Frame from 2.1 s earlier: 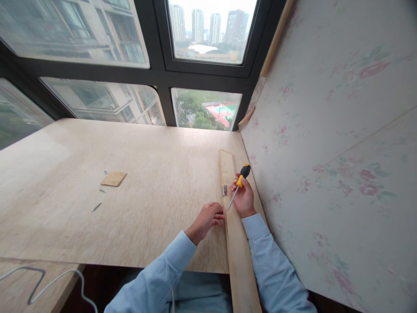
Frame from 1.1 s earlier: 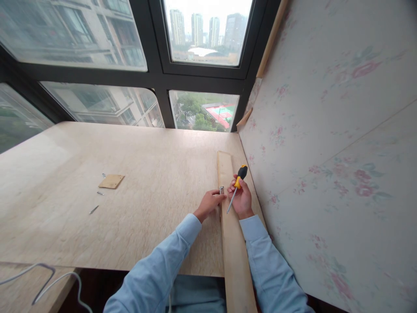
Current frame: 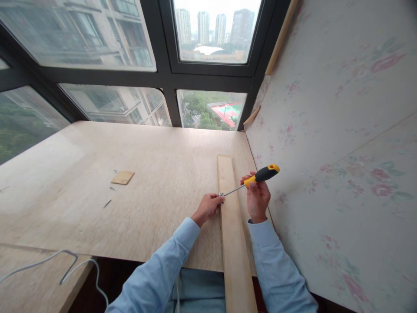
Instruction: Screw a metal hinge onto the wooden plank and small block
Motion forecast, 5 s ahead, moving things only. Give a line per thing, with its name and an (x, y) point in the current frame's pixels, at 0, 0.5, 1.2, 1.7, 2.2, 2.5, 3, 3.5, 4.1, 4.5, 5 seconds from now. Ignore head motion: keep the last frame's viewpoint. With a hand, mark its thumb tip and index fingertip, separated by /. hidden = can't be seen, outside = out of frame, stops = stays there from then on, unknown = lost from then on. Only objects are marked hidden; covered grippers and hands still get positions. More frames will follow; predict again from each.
yellow and black screwdriver: (252, 180) (242, 182) (240, 182) (241, 181) (232, 177) (235, 175) (233, 175) (234, 176) (232, 178) stops
left hand: (223, 198)/(223, 203) (224, 198)/(223, 203) (224, 198)/(223, 203) (223, 198)/(223, 203) (223, 198)/(222, 204) (223, 197)/(222, 203) (223, 197)/(222, 203) (223, 197)/(223, 201) (221, 195)/(221, 194) stops
right hand: (251, 182)/(251, 175) (239, 187)/(238, 177) (238, 187)/(237, 177) (238, 185)/(238, 177) (225, 186)/(230, 178) (228, 183)/(227, 166) (224, 184)/(231, 171) (230, 185)/(228, 172) (229, 184)/(227, 165) (226, 184)/(227, 158) (225, 187)/(224, 160)

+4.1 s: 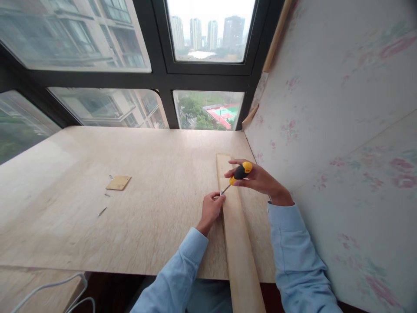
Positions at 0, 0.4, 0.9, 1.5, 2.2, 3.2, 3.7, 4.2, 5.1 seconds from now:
yellow and black screwdriver: (237, 177) (233, 175) (233, 176) (232, 176) (233, 177) (231, 173) (235, 179) (229, 181) (231, 182)
right hand: (234, 183)/(230, 163) (231, 183)/(230, 156) (230, 186)/(227, 158) (231, 183)/(229, 156) (231, 185)/(225, 166) (227, 177)/(229, 162) (228, 186)/(233, 175) (225, 184)/(232, 170) (224, 186)/(233, 179)

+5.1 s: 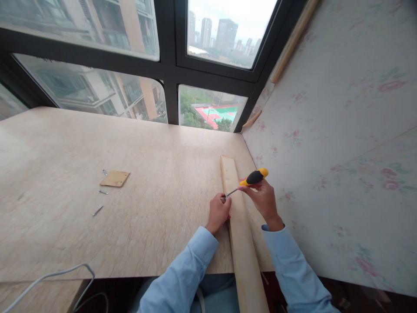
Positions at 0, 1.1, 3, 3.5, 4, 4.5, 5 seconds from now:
yellow and black screwdriver: (248, 182) (259, 201) stops
long metal screw: (98, 211) (98, 211) (98, 211) (99, 216) (124, 209) (211, 191) (234, 195)
right hand: (240, 186)/(245, 179) (253, 197)/(259, 203) (116, 217)/(110, 216) (99, 213)/(106, 215) (124, 214)/(126, 214) (213, 196)/(209, 188) (236, 195)/(234, 192)

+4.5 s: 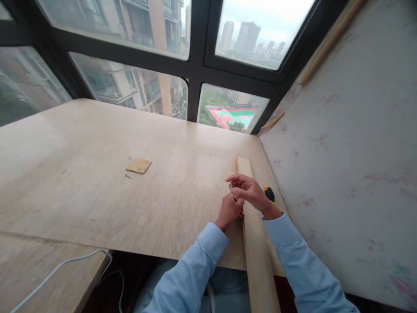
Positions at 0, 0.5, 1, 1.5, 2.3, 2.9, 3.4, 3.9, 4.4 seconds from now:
yellow and black screwdriver: (270, 196) (270, 196) (270, 196) (270, 196) (270, 196) (273, 204) (272, 200) (282, 194) (283, 182)
long metal screw: (230, 185) (251, 194) (250, 198) stops
right hand: (232, 190)/(228, 182) (253, 194)/(250, 191) (252, 199)/(249, 198) (251, 202)/(246, 199) (249, 202)/(247, 201) (275, 191)/(274, 192) (274, 193)/(273, 192) (293, 193)/(283, 186) (290, 185)/(290, 175)

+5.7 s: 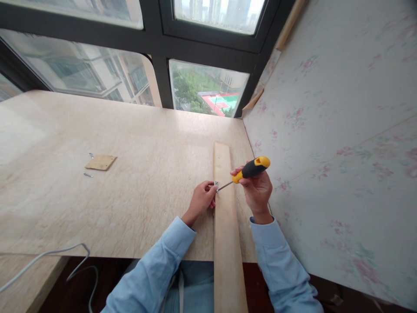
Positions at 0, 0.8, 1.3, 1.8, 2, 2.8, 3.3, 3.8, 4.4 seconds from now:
right hand: (239, 180)/(246, 170) (236, 183)/(250, 171) (231, 187)/(232, 172) (232, 187)/(232, 174) (235, 184)/(234, 172) (235, 188)/(234, 173) (240, 188)/(238, 167) (246, 186)/(241, 167) (249, 185)/(240, 165)

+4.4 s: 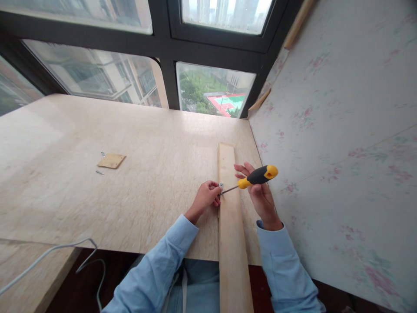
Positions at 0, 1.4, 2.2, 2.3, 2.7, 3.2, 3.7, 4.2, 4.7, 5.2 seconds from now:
yellow and black screwdriver: (249, 181) (247, 183) (255, 190) (255, 190) (249, 183) (243, 179) (243, 181) stops
right hand: (253, 186)/(245, 166) (243, 190)/(249, 174) (246, 196)/(254, 174) (250, 197)/(252, 169) (250, 189)/(248, 168) (236, 186)/(241, 172) (246, 188)/(242, 166) (236, 192)/(243, 174) (237, 189)/(248, 178) (250, 191)/(245, 168)

